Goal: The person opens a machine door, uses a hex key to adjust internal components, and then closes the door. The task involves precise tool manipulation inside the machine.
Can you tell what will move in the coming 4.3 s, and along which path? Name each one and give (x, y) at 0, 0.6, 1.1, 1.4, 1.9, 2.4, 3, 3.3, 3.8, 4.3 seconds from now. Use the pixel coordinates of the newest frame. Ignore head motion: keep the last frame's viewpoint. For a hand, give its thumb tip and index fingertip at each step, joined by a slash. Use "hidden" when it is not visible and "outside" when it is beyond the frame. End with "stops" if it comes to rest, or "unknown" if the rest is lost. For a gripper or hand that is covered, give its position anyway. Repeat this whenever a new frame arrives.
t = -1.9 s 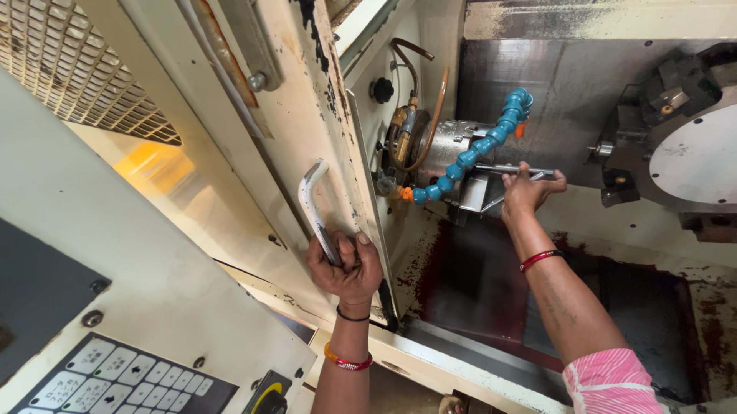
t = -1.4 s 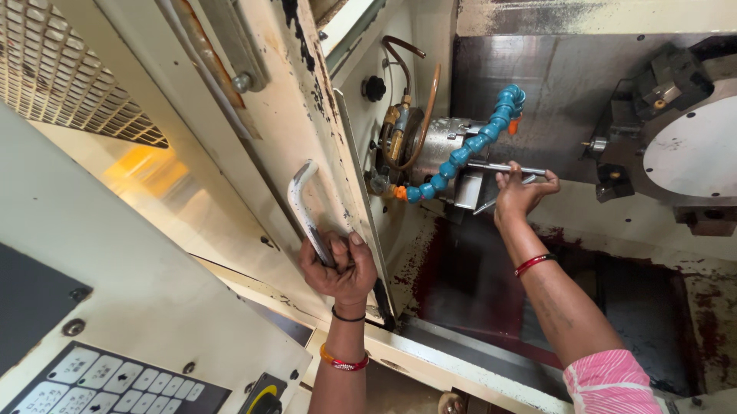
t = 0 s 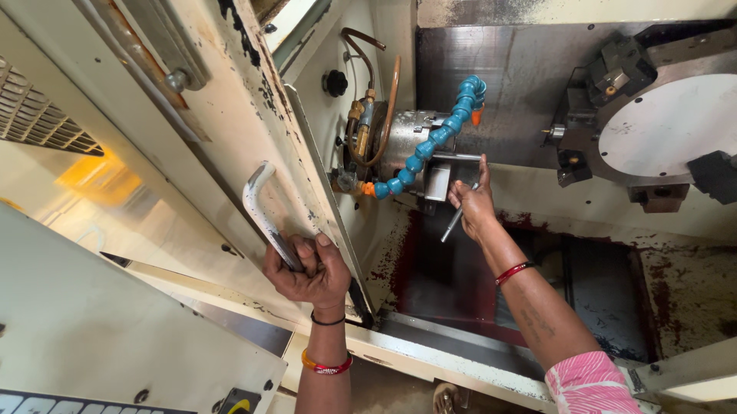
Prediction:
cream sliding machine door with handle and windows: (230, 132) (242, 133) (229, 186) (234, 226) (352, 232) (416, 197) (414, 210) (420, 213) (414, 214) (410, 210)
shiny steel rod: (457, 158) (429, 154) (429, 154) (429, 154) hidden hidden hidden hidden hidden hidden
shiny steel rod: (458, 214) (453, 245) (307, 375) outside outside outside outside outside outside outside
left hand: (317, 235)/(280, 235) (312, 229)/(281, 224) (274, 221)/(265, 220) (302, 241)/(296, 239) (513, 309)/(494, 310) (647, 325)/(627, 315) (676, 361)/(661, 326) (670, 372)/(655, 333) (665, 368)/(649, 329) (671, 363)/(654, 329)
right hand: (457, 183)/(484, 157) (437, 217)/(442, 195) (273, 403)/(253, 376) outside outside (457, 376)/(464, 345) outside outside outside outside

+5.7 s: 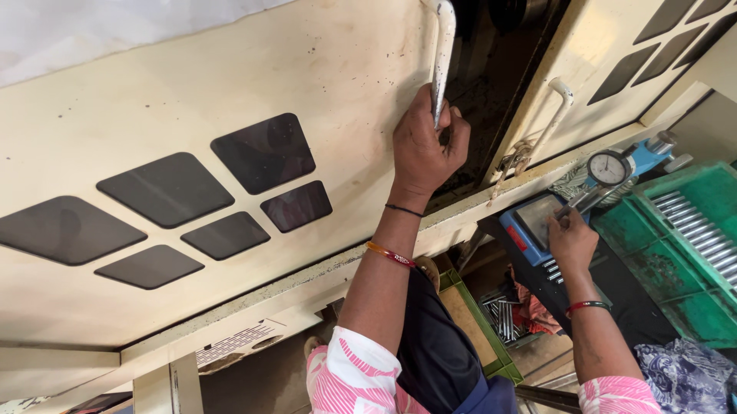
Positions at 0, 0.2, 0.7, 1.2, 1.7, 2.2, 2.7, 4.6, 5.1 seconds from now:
shiny steel rod: (572, 205) (573, 204) (573, 203) (577, 201) outside outside hidden hidden hidden
right hand: (547, 212)/(559, 204) (548, 210)/(559, 202) (547, 208)/(559, 201) (548, 201)/(563, 198) (723, 185)/outside (736, 270)/outside (728, 274)/outside unknown

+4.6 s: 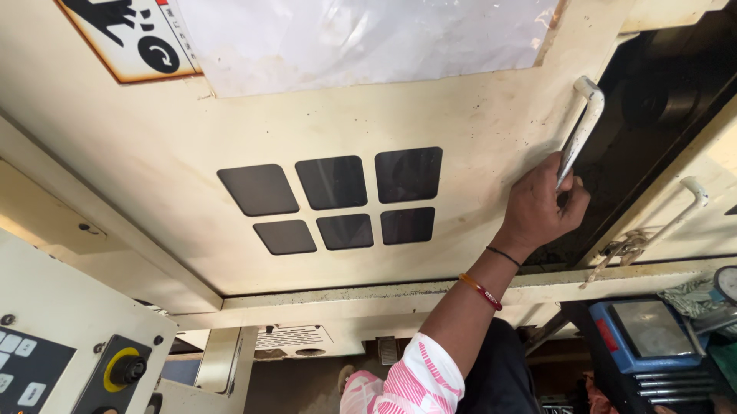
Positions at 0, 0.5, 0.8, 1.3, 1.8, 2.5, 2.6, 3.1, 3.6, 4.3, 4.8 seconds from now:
cream sliding machine door with handle and windows: (368, 129) (369, 135) (374, 132) (360, 127) (366, 120) (376, 119) (371, 111) (358, 113) stops
shiny steel rod: (674, 392) (674, 392) (674, 392) (703, 407) (663, 406) (560, 184) (553, 182) (548, 178) (569, 162) stops
left hand: (578, 181)/(565, 156) (581, 185)/(568, 157) (578, 183)/(565, 153) (573, 176)/(560, 151) (577, 175)/(562, 146) (651, 104)/(657, 69) (671, 101)/(652, 73) (646, 83)/(614, 75) (645, 73)/(616, 69) (643, 65)/(617, 60) (638, 63)/(614, 57)

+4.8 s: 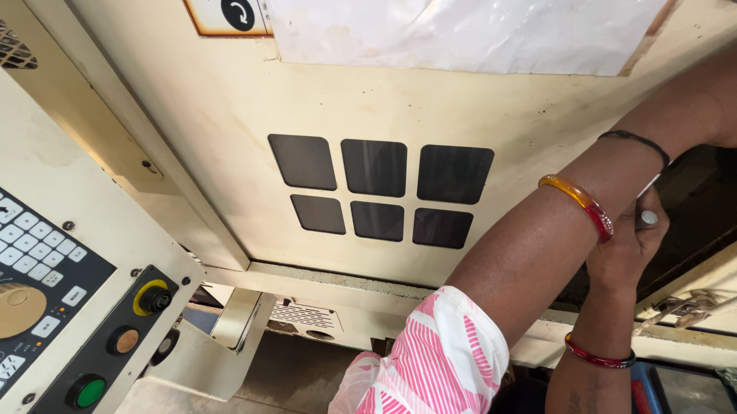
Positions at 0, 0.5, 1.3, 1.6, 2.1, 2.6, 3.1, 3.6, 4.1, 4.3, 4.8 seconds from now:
left hand: outside/(736, 104) outside outside outside outside outside outside outside outside stops
right hand: (629, 192)/(614, 177) (630, 195)/(620, 173) (629, 191)/(613, 178) (624, 186)/(619, 202) (625, 190)/(617, 197) (623, 191)/(615, 190) (623, 191)/(615, 205) (623, 191)/(612, 200) (620, 189)/(612, 200) (619, 189)/(613, 200) (611, 194)/(608, 199)

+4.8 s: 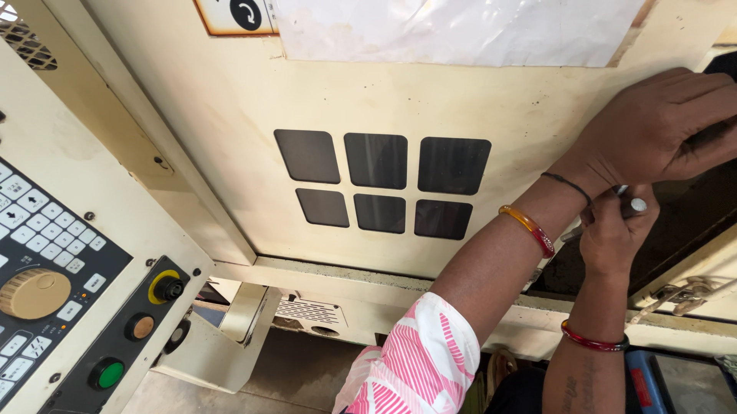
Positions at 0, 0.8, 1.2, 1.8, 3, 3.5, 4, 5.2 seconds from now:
left hand: outside outside outside (736, 134)/outside outside outside outside outside
right hand: (605, 186)/(603, 191) (603, 185)/(601, 189) (603, 183)/(600, 188) (592, 189)/(596, 188) (580, 187)/(592, 186) (589, 185)/(596, 182) (564, 190)/(592, 184) (568, 190)/(589, 179)

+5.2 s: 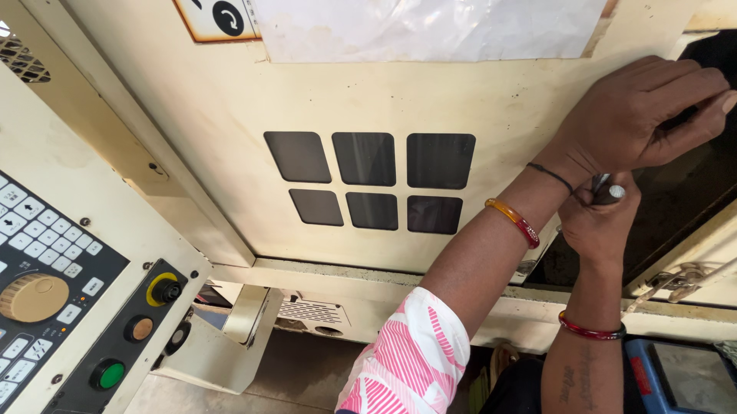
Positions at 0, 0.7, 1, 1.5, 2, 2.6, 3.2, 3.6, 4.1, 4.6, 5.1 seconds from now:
right hand: (559, 183)/(579, 172) (558, 184)/(582, 179) (561, 178)/(582, 184) (572, 175)/(581, 170) (580, 183)/(582, 178) (575, 187)/(583, 169) (596, 178)/(581, 170) (587, 185)/(584, 175) (555, 175)/(578, 175) (558, 163)/(581, 166) (569, 164)/(579, 166)

